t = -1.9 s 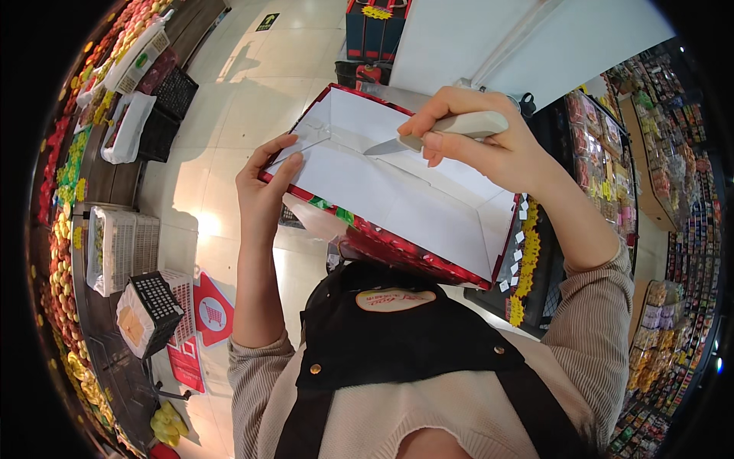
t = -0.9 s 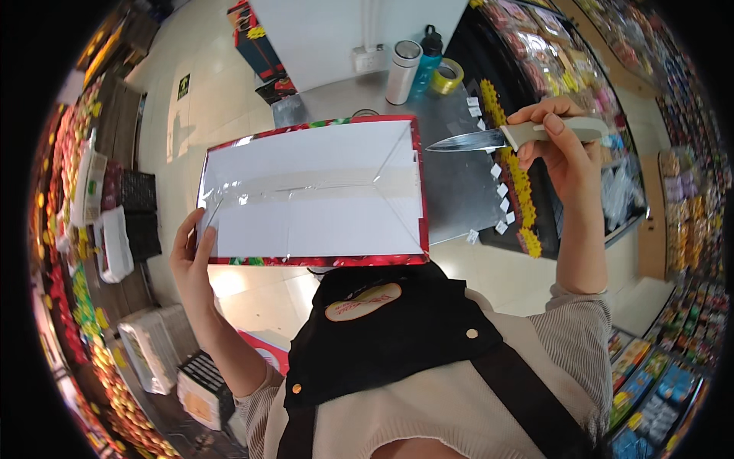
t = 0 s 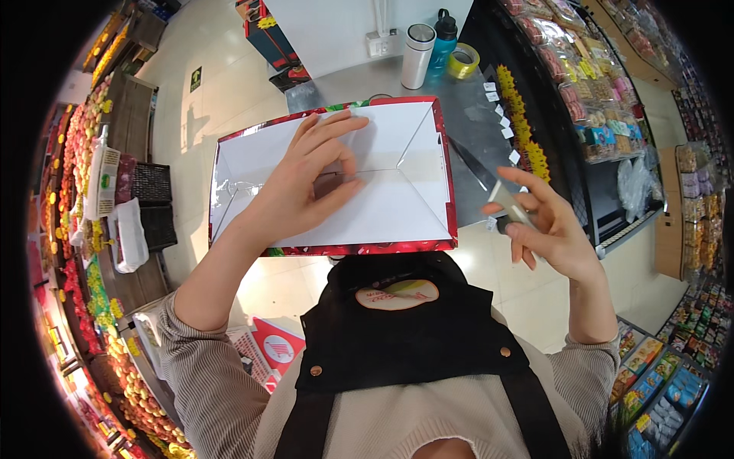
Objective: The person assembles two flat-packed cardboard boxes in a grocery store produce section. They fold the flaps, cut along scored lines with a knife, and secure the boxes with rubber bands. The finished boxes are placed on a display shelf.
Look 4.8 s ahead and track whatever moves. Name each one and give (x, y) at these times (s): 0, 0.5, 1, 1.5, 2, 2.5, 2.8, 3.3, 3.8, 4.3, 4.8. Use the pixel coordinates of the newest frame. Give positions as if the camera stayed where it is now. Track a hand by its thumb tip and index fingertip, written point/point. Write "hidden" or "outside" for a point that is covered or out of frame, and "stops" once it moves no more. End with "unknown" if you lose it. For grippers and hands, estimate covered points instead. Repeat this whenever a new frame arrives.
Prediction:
red cardboard gift box with white flaps: (333, 178) (332, 181) (334, 178) (331, 179) (326, 176) (328, 185) (328, 185) (328, 187) (336, 190) (333, 194) (333, 198)
knife with pale handle: (495, 190) (499, 222) (481, 219) (473, 219) (464, 213) (467, 212) (465, 204) (465, 200) hidden (488, 209) (467, 203)
left hand: (350, 185)/(343, 175) (367, 175)/(374, 153) (367, 170)/(378, 149) (372, 171)/(382, 144) (376, 180)/(379, 145) (384, 191)/(385, 162) (383, 194)/(387, 173) (399, 215)/(398, 178) (415, 251)/(409, 191) (411, 250)/(406, 191) (417, 254)/(413, 197)
right hand: (515, 231)/(500, 176) (530, 254)/(510, 220) (506, 261)/(486, 221) (509, 273)/(479, 219) (495, 264)/(469, 216) (508, 253)/(466, 212) (498, 246)/(467, 204) (485, 230)/(470, 200) (636, 181)/(643, 147) (525, 242)/(499, 210) (502, 238)/(474, 196)

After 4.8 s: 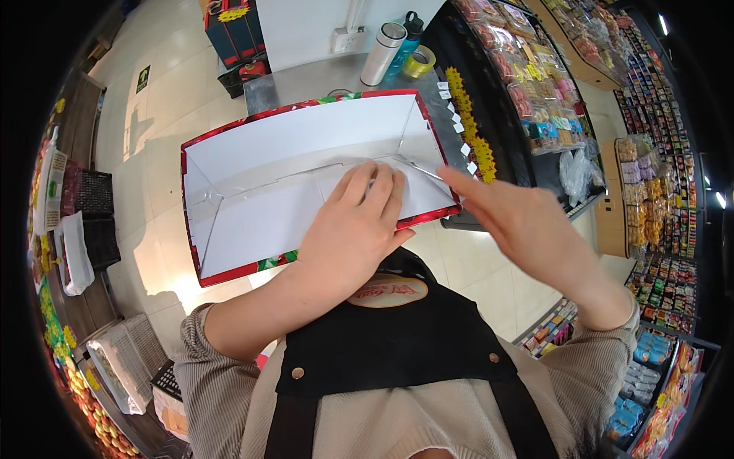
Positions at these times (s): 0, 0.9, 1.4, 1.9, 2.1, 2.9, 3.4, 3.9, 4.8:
red cardboard gift box with white flaps: (318, 180) (313, 182) (317, 175) (311, 174) (308, 178) (314, 181) (317, 175) (308, 168) (305, 185)
knife with pale handle: (450, 181) (398, 145) (423, 138) (416, 124) (349, 140) (360, 147) (429, 148) (480, 107) hidden
left hand: (400, 233)/(398, 178) (405, 240)/(397, 186) (400, 236)/(393, 184) (404, 239)/(401, 187) (405, 239)/(403, 187) (413, 245)/(407, 191) (408, 239)/(401, 187) (392, 231)/(381, 173) (403, 244)/(384, 162)
right hand: (481, 210)/(456, 174) (427, 139)/(398, 136) (444, 127)/(421, 126) (451, 112)/(425, 114) (402, 131)/(360, 128) (395, 137)/(354, 140) (482, 143)/(434, 140) (524, 112)/(487, 100) (352, 139)/(325, 88)

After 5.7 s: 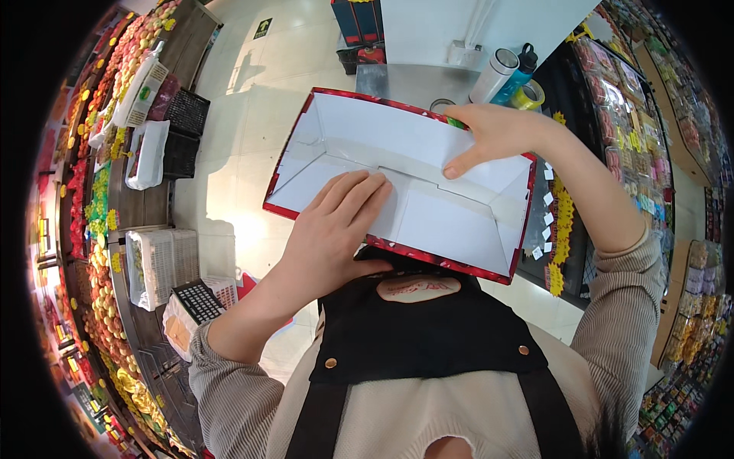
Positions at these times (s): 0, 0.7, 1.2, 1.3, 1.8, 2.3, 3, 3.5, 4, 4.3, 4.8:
red cardboard gift box with white flaps: (401, 186) (393, 195) (391, 191) (395, 192) (398, 192) (406, 202) (404, 195) (415, 186) (397, 186) (391, 179) (370, 169)
left hand: (382, 261)/(386, 192) (385, 261)/(390, 213) (360, 254)/(352, 197) (362, 256)/(358, 200) (407, 262)/(427, 215) (430, 256)/(450, 224) (439, 259)/(454, 230) (450, 261)/(470, 223) (362, 167)/(363, 130) (294, 150)/(300, 136) (284, 153)/(297, 143)
right hand: (452, 178)/(446, 129) (424, 181)/(423, 136) (427, 180)/(427, 133) (432, 178)/(428, 131) (465, 194)/(443, 146) (470, 197)/(448, 155) (452, 201)/(437, 134) (457, 190)/(453, 144) (461, 190)/(488, 129) (493, 163)/(494, 141) (451, 159)/(467, 109)

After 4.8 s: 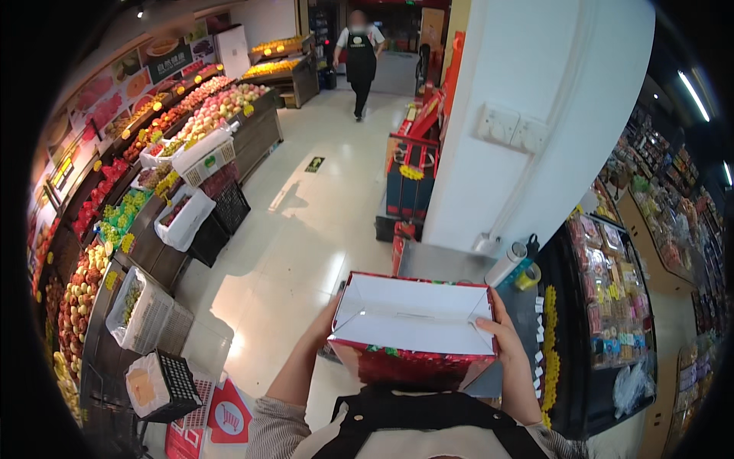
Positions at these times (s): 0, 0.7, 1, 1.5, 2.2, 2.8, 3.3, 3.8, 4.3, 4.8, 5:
red cardboard gift box with white flaps: (413, 324) (420, 335) (423, 339) (430, 337) stops
knife with pale handle: hidden hidden hidden (506, 342) (531, 332) (511, 336) (513, 336) (519, 341) (499, 350) hidden hidden
left hand: (344, 292)/(350, 289) (407, 328)/(407, 284) (416, 333)/(414, 286) (422, 334)/(428, 288) (433, 338)/(434, 288) (435, 342)/(437, 291) (435, 341)/(438, 290) (435, 340)/(437, 290) (432, 337)/(439, 295) (436, 340)/(444, 298) (437, 339)/(448, 296)
right hand: (478, 321)/(489, 287) (478, 336)/(491, 304) (477, 336)/(484, 318) (510, 327)/(508, 323) (540, 339)/(536, 324) (524, 339)/(518, 335) (528, 343)/(519, 334) (537, 350)/(527, 337) (505, 338)/(513, 327) (479, 345)/(484, 320) (480, 343)/(485, 320)

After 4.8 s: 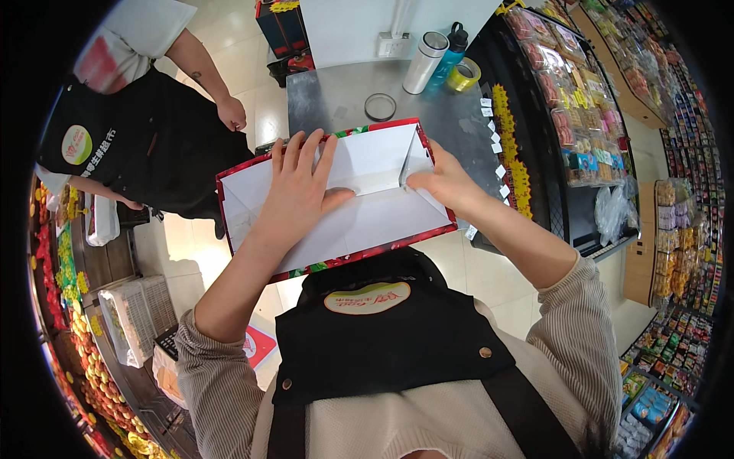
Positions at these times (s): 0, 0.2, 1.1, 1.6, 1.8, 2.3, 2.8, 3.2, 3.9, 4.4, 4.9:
red cardboard gift box with white flaps: (337, 199) (339, 197) (335, 215) (339, 219) (338, 222) (339, 221) (340, 216) (345, 201) (348, 200) (337, 206) (338, 202)
knife with pale handle: hidden hidden hidden hidden hidden hidden hidden (302, 218) (304, 217) (366, 190) hidden
left hand: (346, 192)/(332, 136) (346, 191)/(335, 133) (279, 209)/(252, 173) (274, 222)/(239, 187) (277, 229)/(241, 191) (260, 237)/(230, 200) (264, 231)/(235, 196) (282, 213)/(251, 180) (294, 205)/(260, 173) (283, 213)/(250, 178) (261, 215)/(232, 169)
right hand: (408, 180)/(407, 143) (408, 178)/(409, 142) (324, 198)/(327, 148) (324, 202)/(329, 153) (312, 217)/(309, 167) (439, 100)/(445, 84) (486, 145)/(486, 139) (341, 247)/(306, 211) (346, 252)/(308, 212) (394, 216)/(363, 172) (479, 175)/(487, 154)

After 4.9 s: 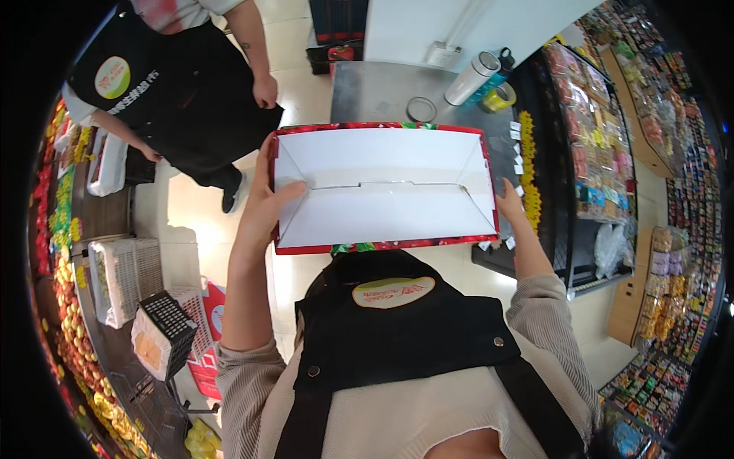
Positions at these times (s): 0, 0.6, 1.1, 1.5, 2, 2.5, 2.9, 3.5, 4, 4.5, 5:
left hand: (306, 185)/(278, 134) (316, 188)/(282, 140) (321, 189)/(288, 140) (324, 187)/(289, 139) (330, 190)/(290, 140) (353, 177)/(311, 125) (354, 176)/(310, 125) (169, 352)/(170, 349) (325, 227)/(326, 226) (326, 179)/(299, 161) (341, 188)/(308, 160)
right hand: (497, 192)/(507, 174) (366, 184)/(354, 124) (367, 183)/(355, 124) (368, 182)/(357, 123) (374, 182)/(366, 119) (398, 170)/(385, 114) (402, 171)/(392, 114) (407, 166)/(393, 110) (405, 169)/(393, 113) (397, 177)/(388, 116) (397, 180)/(381, 121)

